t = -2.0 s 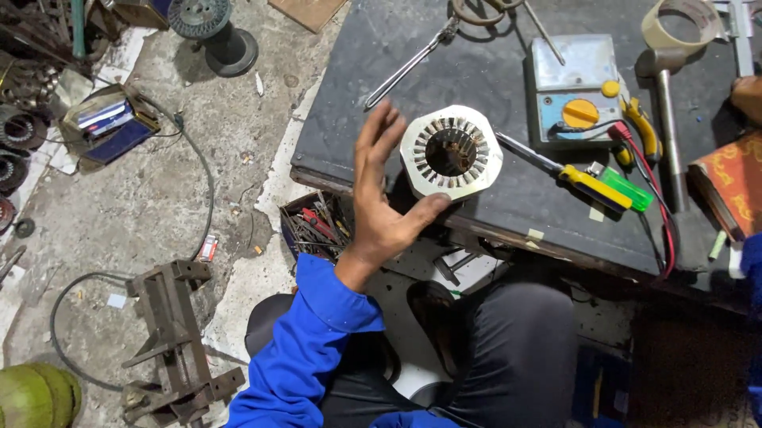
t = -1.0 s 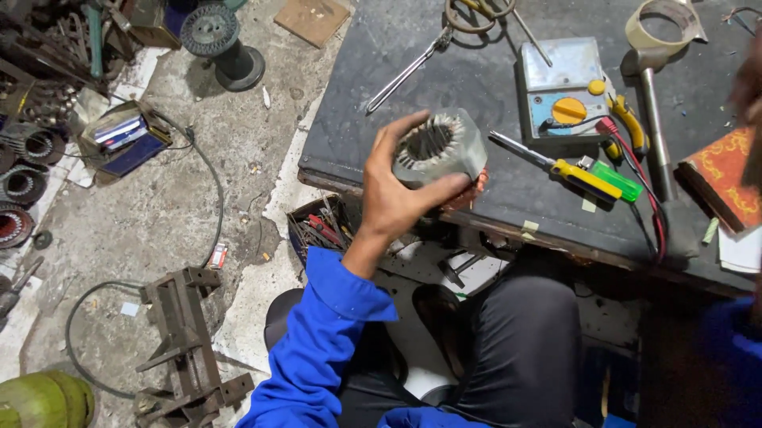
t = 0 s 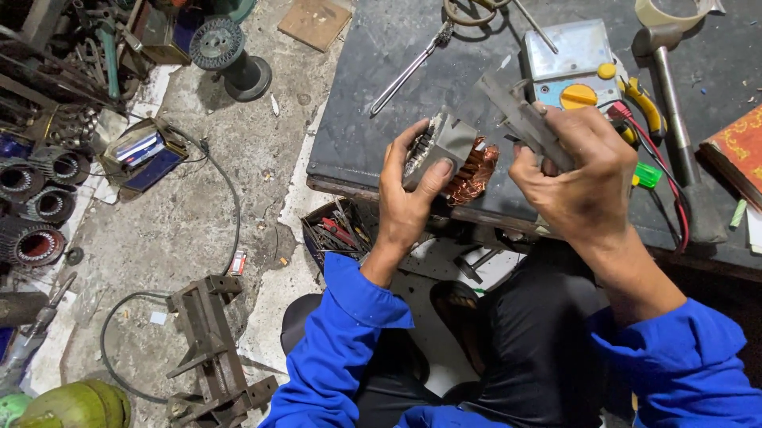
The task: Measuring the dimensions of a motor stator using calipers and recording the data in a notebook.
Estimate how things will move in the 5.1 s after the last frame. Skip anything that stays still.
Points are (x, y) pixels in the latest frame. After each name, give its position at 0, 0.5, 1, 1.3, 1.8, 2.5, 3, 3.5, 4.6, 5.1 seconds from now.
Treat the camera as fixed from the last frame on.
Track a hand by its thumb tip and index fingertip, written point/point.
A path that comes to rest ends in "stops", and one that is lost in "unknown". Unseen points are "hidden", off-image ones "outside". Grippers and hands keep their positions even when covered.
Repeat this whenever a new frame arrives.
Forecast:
steel vernier caliper: (536, 131) (511, 119) (506, 117) (507, 113) (504, 108) (502, 117) (512, 103) stops
left hand: (444, 165)/(425, 124) (442, 165)/(422, 125) (440, 164)/(421, 125) (440, 164)/(421, 127) (437, 163)/(421, 126) (437, 158)/(417, 119) (438, 145)/(421, 112) stops
right hand: (533, 144)/(537, 118) (532, 140)/(538, 95) (525, 134)/(530, 86) (518, 127)/(528, 81) (518, 121)/(523, 74) (521, 139)/(528, 84) (516, 125)/(534, 84) stops

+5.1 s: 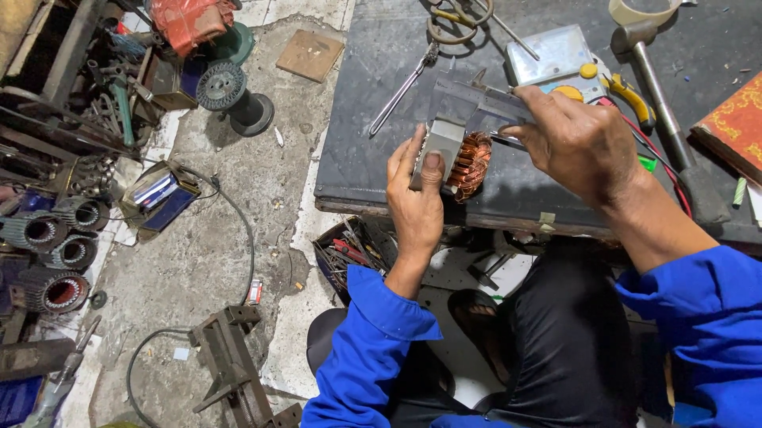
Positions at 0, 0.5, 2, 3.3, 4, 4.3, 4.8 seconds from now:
right hand: (505, 126)/(522, 88) (505, 127)/(522, 89) (502, 139)/(517, 86) (497, 137)/(535, 98) (498, 139)/(537, 102) stops

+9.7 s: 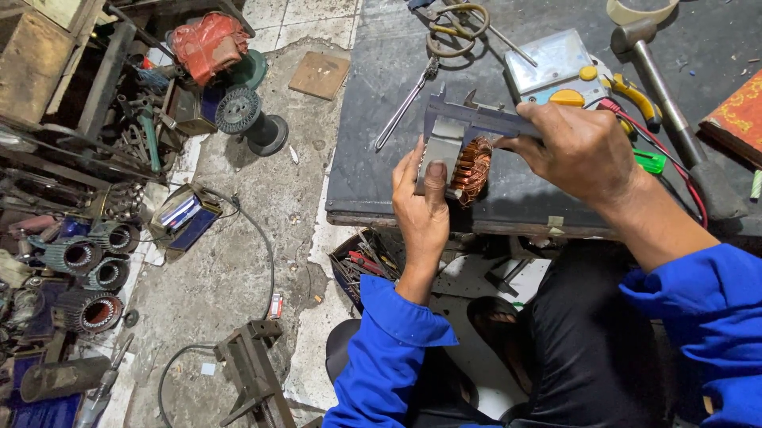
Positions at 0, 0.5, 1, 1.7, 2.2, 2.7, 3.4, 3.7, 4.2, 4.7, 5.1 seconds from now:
steel motor stator with copper windings: (452, 165) (452, 165) (453, 164) (451, 167) (456, 171) (443, 177) (433, 179) (433, 179) (439, 176) (452, 170) (450, 174)
steel vernier caliper: (501, 122) (500, 122) (501, 121) (590, 99) (667, 170) (613, 178) (531, 135) (512, 160) (504, 166) (521, 161) (505, 156)
left hand: (435, 166)/(420, 140) (435, 166)/(420, 140) (435, 166)/(420, 140) (447, 170)/(417, 143) (482, 202)/(454, 145) (476, 215)/(404, 142) (471, 226)/(389, 156) (449, 241)/(396, 141) (460, 220)/(424, 145) (481, 217)/(427, 142) (403, 150)/(416, 139)
right hand: (493, 143)/(524, 111) (501, 139)/(521, 108) (499, 140)/(521, 107) (576, 106)/(589, 108) (653, 212)/(682, 202) (600, 213)/(629, 193) (542, 143)/(548, 180) (531, 168)/(542, 197) (513, 179)/(518, 187) (541, 174)/(539, 165) (527, 165)/(531, 156)

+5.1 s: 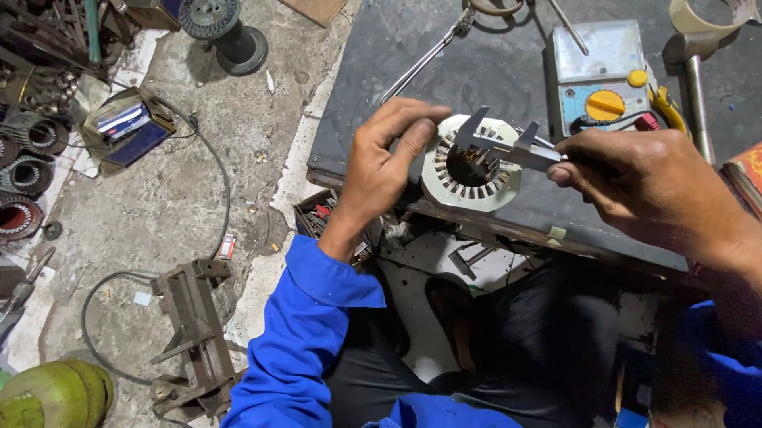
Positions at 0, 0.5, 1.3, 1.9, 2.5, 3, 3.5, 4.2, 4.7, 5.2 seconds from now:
steel vernier caliper: (536, 157) (527, 158) (530, 156) (537, 154) (541, 156) (542, 157) (542, 158) (542, 160) (546, 160) (565, 183)
left hand: (429, 125)/(445, 114) (438, 143)/(449, 133) (447, 147)/(444, 139) (450, 148)/(447, 138) (447, 147)/(448, 136) (446, 147)/(447, 137) (446, 146)/(448, 138) (446, 148)/(447, 139) (448, 152)/(450, 138) (468, 214)/(462, 159)
right hand: (559, 174)/(564, 164) (549, 176)/(560, 167) (544, 172)/(559, 156) (560, 171)/(584, 161) (566, 172)/(584, 161) (566, 173)/(589, 164) (566, 176)/(588, 166) (568, 176)/(592, 168) (579, 172)/(589, 161) (602, 179)/(596, 185)

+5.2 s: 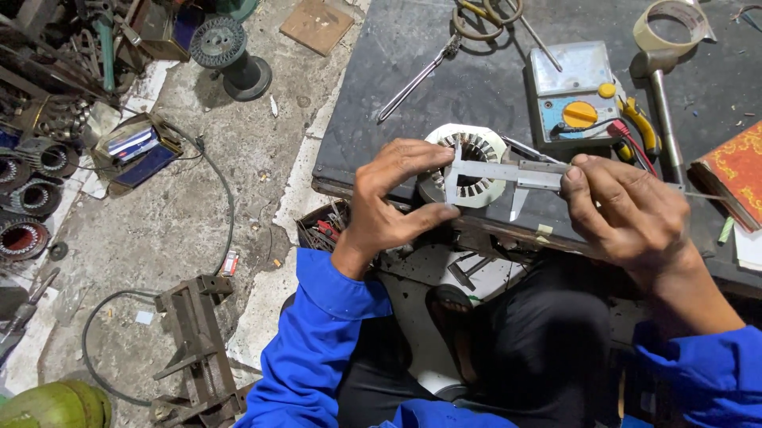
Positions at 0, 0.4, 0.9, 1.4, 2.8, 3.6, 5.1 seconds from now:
steel motor stator with copper windings: (464, 166) (464, 166) (464, 166) (464, 166) (464, 166) (464, 166) (466, 147)
steel vernier caliper: (539, 176) (551, 181) (555, 181) (554, 182) (566, 182) (566, 183) hidden
orange patterned notebook: (735, 172) (735, 172) (735, 172) (735, 172) (735, 172) (735, 172) (759, 153)
left hand: (456, 205)/(449, 157) (471, 207)/(461, 161) (471, 203)/(462, 162) (470, 200)/(462, 163) (480, 211)/(461, 157) (480, 210)/(462, 156) (484, 194)/(467, 108)
right hand: (573, 174)/(568, 179) (579, 179)/(574, 186) (581, 181)/(576, 186) (580, 183)/(575, 187) (603, 188)/(595, 189) (606, 190)/(594, 190) (718, 202)/outside

